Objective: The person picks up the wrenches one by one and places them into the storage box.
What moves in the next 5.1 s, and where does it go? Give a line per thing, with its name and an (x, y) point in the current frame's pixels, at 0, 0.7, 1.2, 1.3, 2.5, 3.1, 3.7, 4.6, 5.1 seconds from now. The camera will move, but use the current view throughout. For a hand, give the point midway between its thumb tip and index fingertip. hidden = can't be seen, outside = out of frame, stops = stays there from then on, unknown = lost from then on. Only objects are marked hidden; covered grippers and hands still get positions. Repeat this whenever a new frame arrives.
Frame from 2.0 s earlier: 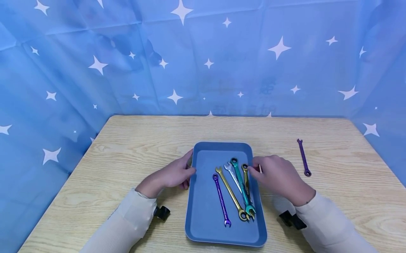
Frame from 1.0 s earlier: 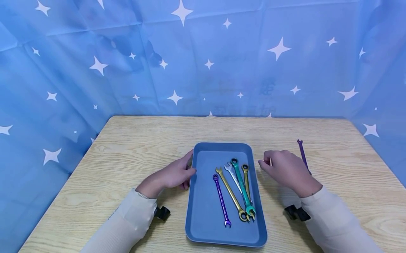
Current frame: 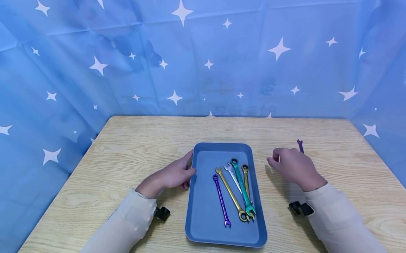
small dark purple wrench: (303, 156) (303, 156) (303, 156) (303, 156) (303, 156) (302, 158) (299, 160) (296, 159) (292, 157)
right hand: (278, 164) (285, 162) (291, 160) (293, 160) (308, 162) (307, 165) (304, 168) (302, 168) (298, 165)

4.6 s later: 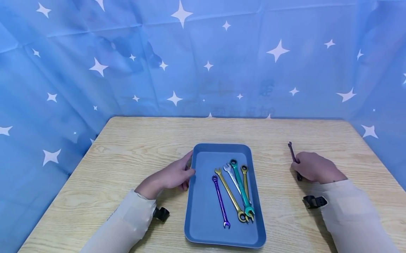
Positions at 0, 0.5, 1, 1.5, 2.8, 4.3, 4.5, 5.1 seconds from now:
small dark purple wrench: (294, 160) (290, 157) (285, 153) (280, 151) (270, 155) (257, 164) (254, 166) (250, 170)
right hand: (301, 169) (297, 166) (289, 162) (287, 161) (278, 164) (269, 172) (265, 175) (261, 177)

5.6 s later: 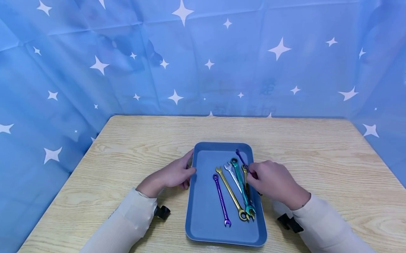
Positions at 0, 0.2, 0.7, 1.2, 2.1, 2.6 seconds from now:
small dark purple wrench: (249, 171) (247, 173) (243, 179) (241, 183) (240, 180) (240, 178)
right hand: (260, 179) (257, 180) (254, 186) (252, 189) (251, 188) (251, 179)

